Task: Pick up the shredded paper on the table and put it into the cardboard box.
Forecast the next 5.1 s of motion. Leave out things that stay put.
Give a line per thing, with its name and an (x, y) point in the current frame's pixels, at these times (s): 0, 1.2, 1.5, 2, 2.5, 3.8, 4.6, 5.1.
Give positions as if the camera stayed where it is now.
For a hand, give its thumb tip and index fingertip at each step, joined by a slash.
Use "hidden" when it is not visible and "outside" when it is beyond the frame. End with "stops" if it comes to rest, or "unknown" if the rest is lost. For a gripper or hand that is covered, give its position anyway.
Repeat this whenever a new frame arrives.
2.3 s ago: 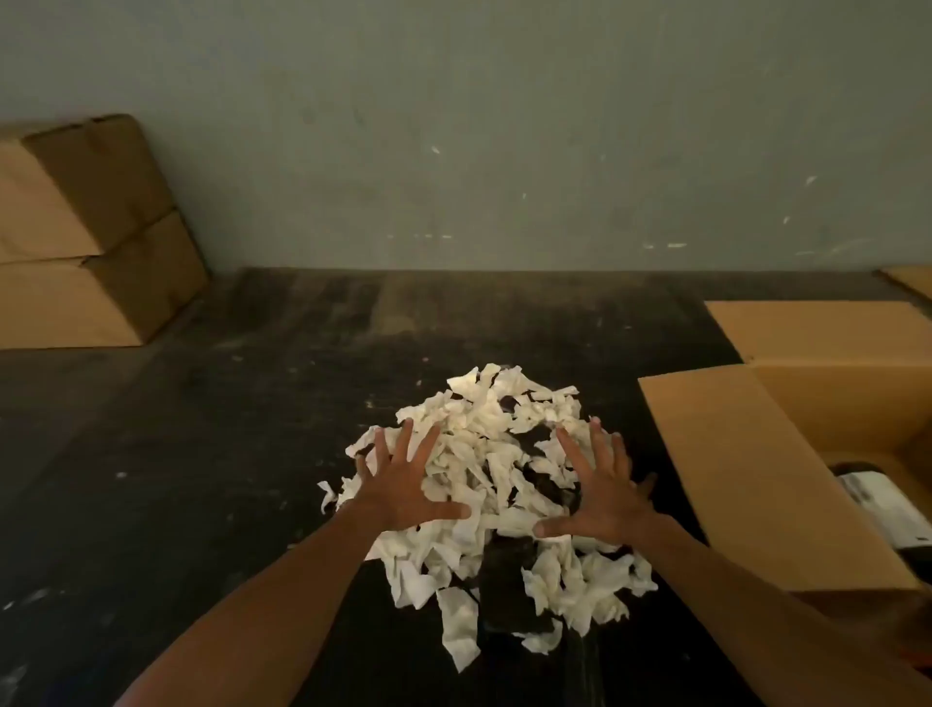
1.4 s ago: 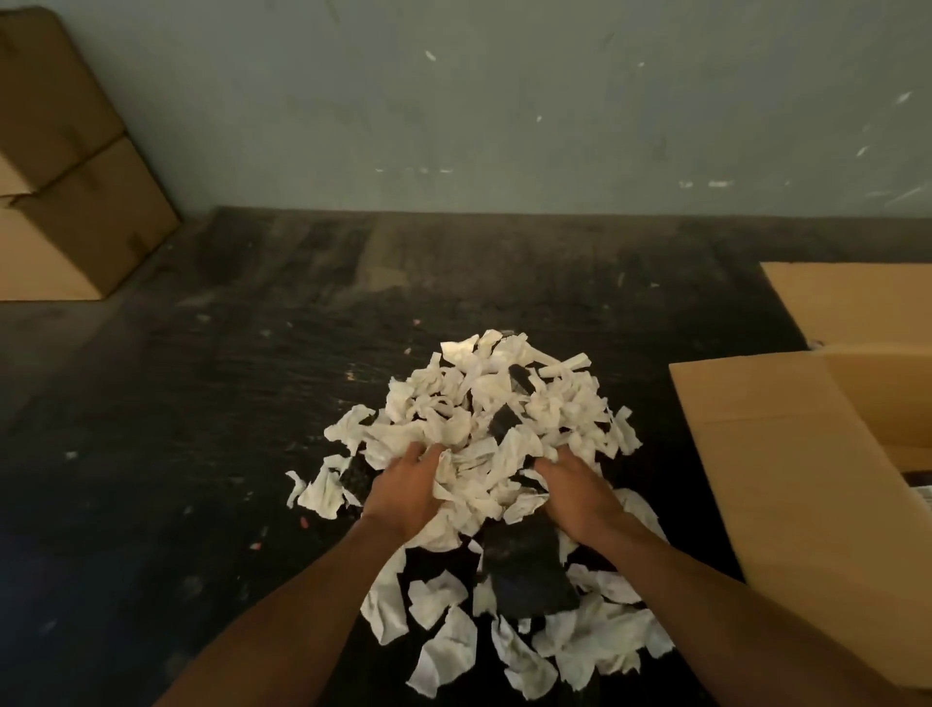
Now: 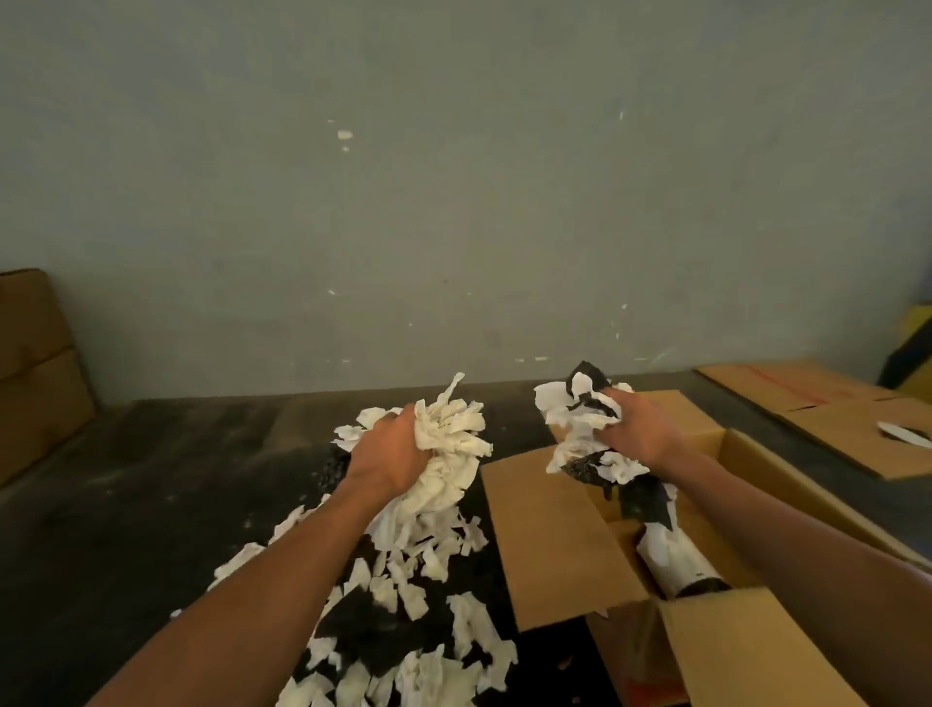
handful of white shredded paper: (444, 452) (679, 545) (664, 542) (652, 542) (646, 522) (647, 521) (654, 552) (654, 552)
handful of white and black shredded paper: (590, 430) (723, 501) (730, 507) (726, 540) (723, 536) (737, 535) (729, 537) (729, 537)
left hand: (434, 440)/(423, 423) (707, 557)/(645, 493) (687, 553)/(652, 517) (689, 574)/(645, 534) (685, 536)/(670, 524) (689, 551)/(644, 507) (677, 473)/(653, 444) (499, 574)/(450, 517)
right hand: (589, 424)/(590, 406) (725, 509)/(692, 470) (740, 528)/(695, 459) (711, 543)/(691, 515) (699, 524)/(677, 513) (719, 533)/(683, 492) (701, 467)/(689, 434) (570, 573)/(561, 507)

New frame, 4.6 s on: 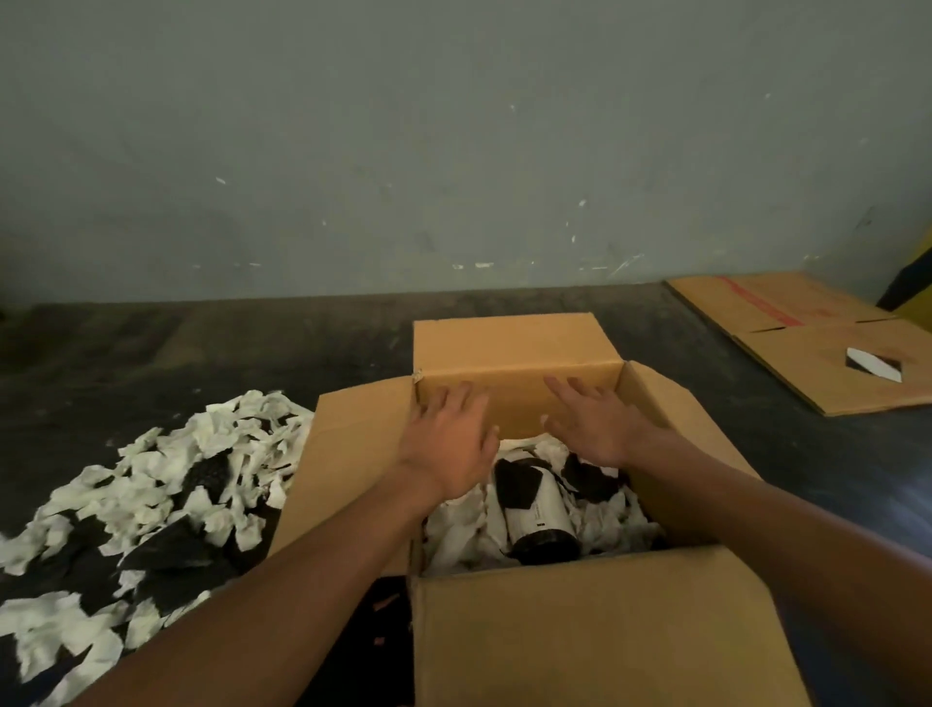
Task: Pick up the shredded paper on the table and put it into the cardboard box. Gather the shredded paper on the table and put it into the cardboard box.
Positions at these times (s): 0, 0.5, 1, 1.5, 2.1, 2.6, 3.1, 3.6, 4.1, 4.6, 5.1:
pile of shredded paper: (160, 510) (160, 510) (160, 510) (181, 516) (191, 509) (165, 499) (184, 504) (77, 516) (131, 533) (148, 544) (148, 544)
handful of black scraps and white paper: hidden hidden hidden hidden hidden hidden hidden hidden (98, 564) (112, 551) (46, 462)
handful of white and black shredded paper: hidden hidden hidden hidden hidden hidden hidden hidden (187, 494) (193, 492) (186, 403)
left hand: (498, 423)/(488, 385) (181, 555)/(142, 482) outside (120, 649)/(60, 590) (35, 536)/(11, 503) (82, 471)/(83, 446) (149, 440)/(157, 432) (23, 636)/(64, 502) (111, 579)/(117, 524) (103, 557)/(110, 519) (42, 471)/(36, 469)
right hand: (540, 415)/(546, 372) (261, 560)/(283, 475) outside/(211, 664) (187, 615)/(220, 552) (304, 469)/(344, 456) (247, 438)/(253, 446) (219, 412)/(244, 426) (119, 552)/(162, 441) (168, 527)/(165, 476) (190, 504)/(191, 480) (178, 418)/(200, 402)

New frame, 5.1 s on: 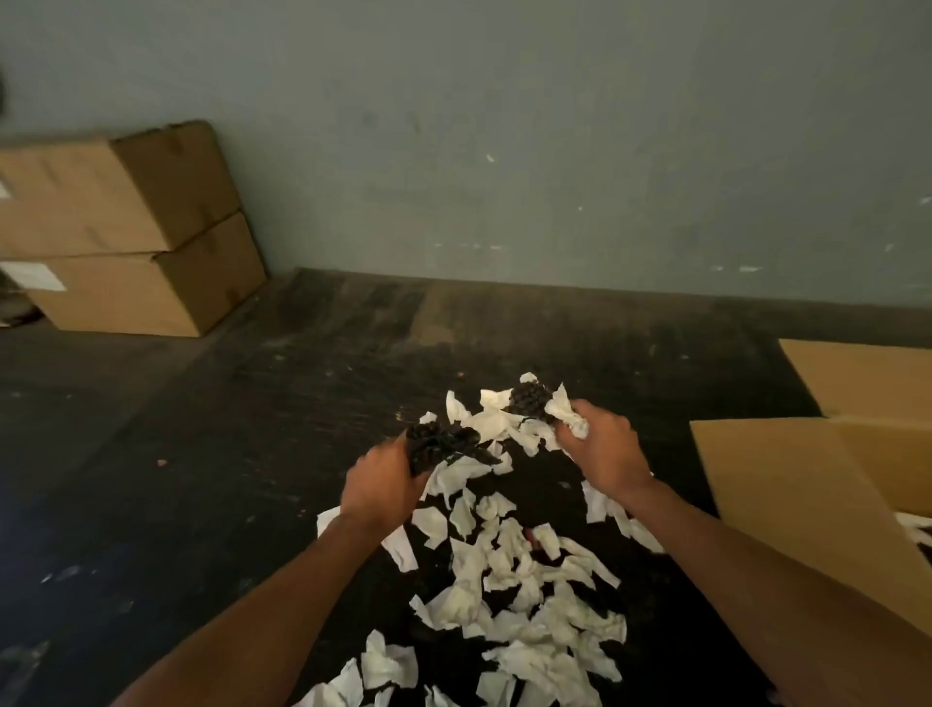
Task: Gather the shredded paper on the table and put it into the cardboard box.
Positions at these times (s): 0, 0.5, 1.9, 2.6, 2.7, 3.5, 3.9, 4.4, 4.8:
handful of black scraps and white paper: (434, 449) (472, 414) outside outside outside outside (930, 625) outside outside
handful of white and black shredded paper: (553, 408) (684, 378) outside outside outside outside outside outside outside
left hand: (435, 459)/(423, 454) (480, 431)/(461, 426) outside outside outside outside outside/(912, 529) outside/(930, 585) outside
right hand: (554, 424)/(560, 408) (687, 396)/(684, 380) outside outside outside outside outside outside outside

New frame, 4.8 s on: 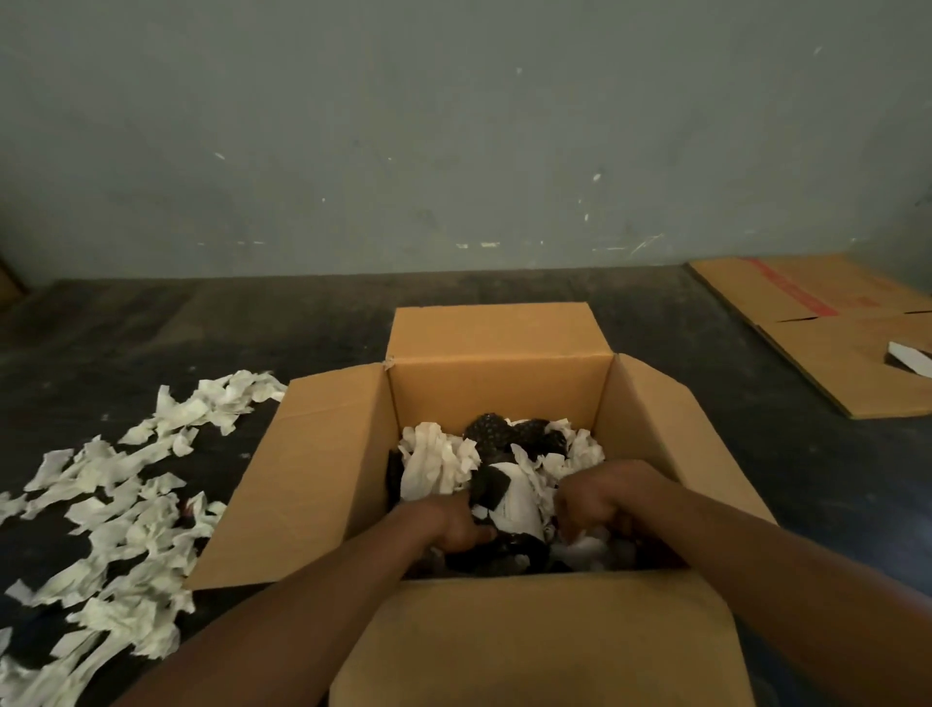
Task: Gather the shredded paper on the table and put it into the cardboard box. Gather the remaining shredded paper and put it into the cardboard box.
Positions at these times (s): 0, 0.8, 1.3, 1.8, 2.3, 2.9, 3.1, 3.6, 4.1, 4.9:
pile of shredded paper: (124, 525) (124, 525) (124, 525) (115, 530) (162, 477) (157, 493) (166, 485) (202, 470) (67, 493) (118, 462)
left hand: (495, 527)/(474, 489) (161, 522)/(157, 462) outside (9, 687)/outside (38, 534)/(27, 476) (76, 473)/(94, 458) (98, 422)/(100, 400) (198, 409)/(210, 390) (61, 435)/(92, 419) (96, 524)/(120, 466)
right hand: (562, 536)/(575, 528) (244, 511)/(271, 437) outside/(39, 658) (50, 658)/(98, 566) (189, 456)/(225, 432) (184, 445)/(202, 450) (220, 388)/(246, 385) (209, 380)/(222, 384) (106, 434)/(104, 431) (116, 521)/(145, 471)

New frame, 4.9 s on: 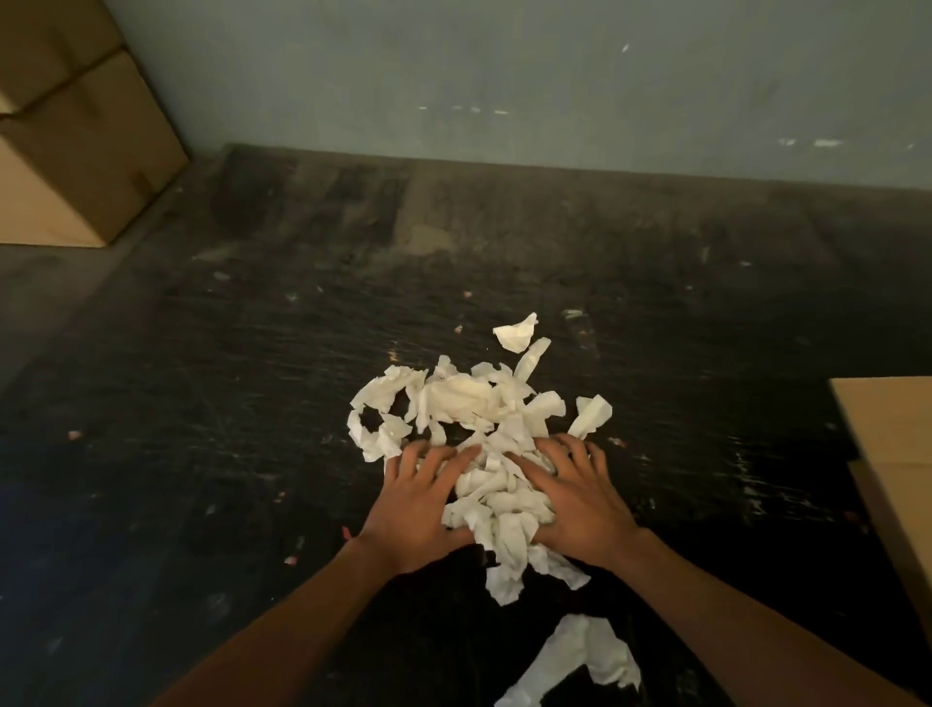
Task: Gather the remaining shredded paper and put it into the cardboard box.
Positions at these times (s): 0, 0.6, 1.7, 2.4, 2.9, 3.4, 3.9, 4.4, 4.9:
pile of shredded paper: (488, 445) (495, 421) stops
handful of white shredded paper: (469, 493) (444, 429) (629, 444) outside outside outside outside outside outside
handful of white and black shredded paper: (524, 493) (562, 431) outside outside outside outside outside outside outside
left hand: (485, 531)/(476, 444) (436, 474)/(431, 450) (619, 536)/(583, 476) outside outside outside outside outside outside
right hand: (509, 530)/(507, 454) (558, 439)/(558, 426) outside unknown

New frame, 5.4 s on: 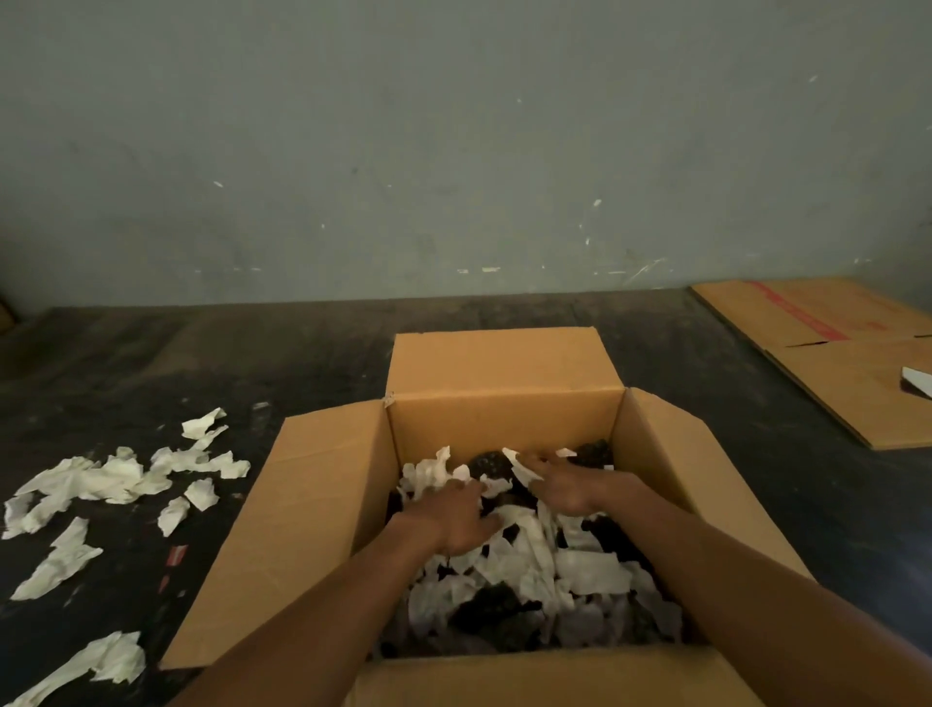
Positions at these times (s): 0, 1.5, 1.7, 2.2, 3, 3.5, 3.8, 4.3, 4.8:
pile of shredded paper: (116, 481) (116, 481) (116, 481) (116, 481) (116, 481) (116, 481) (96, 486) (141, 491) (101, 527)
handful of white shredded paper: (488, 539) (434, 562) (434, 562) (434, 562) hidden hidden hidden hidden hidden
handful of white and black shredded paper: (553, 510) (537, 533) (537, 533) (537, 533) hidden hidden hidden hidden hidden
left hand: (506, 512)/(483, 484) (472, 538)/(492, 531) (383, 482)/(400, 449) outside outside (20, 667)/(5, 596) (49, 576)/(12, 514) (93, 521)/(110, 447) (12, 568)/(36, 471)
right hand: (524, 483)/(518, 451) (552, 551)/(528, 562) (457, 490)/(456, 454) outside outside (70, 617)/(86, 572) (116, 504)/(135, 465) (136, 426)/(166, 418) (160, 456)/(199, 429)

